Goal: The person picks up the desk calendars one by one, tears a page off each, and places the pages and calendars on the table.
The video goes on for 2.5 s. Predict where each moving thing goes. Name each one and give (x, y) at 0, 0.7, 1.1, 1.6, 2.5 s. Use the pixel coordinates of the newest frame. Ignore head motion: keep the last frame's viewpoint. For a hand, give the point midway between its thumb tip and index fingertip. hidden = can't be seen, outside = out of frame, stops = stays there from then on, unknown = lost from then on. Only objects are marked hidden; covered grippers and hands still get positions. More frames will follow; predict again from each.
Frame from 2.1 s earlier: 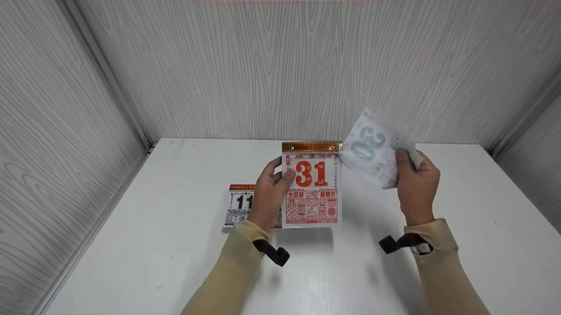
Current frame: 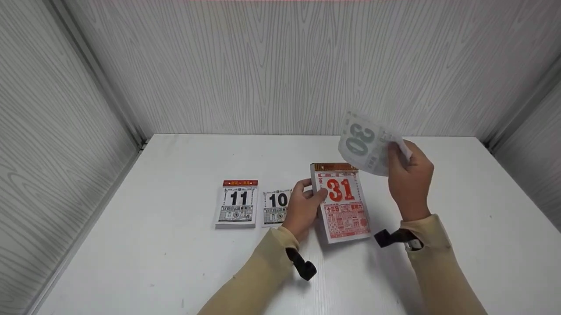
calendar page with green 30: (372, 145) (367, 147) (364, 150) (373, 167) (386, 194)
left hand: (317, 178) (322, 188) (323, 198) (311, 172) (302, 164)
right hand: (384, 137) (379, 140) (375, 143) (384, 157) (378, 204)

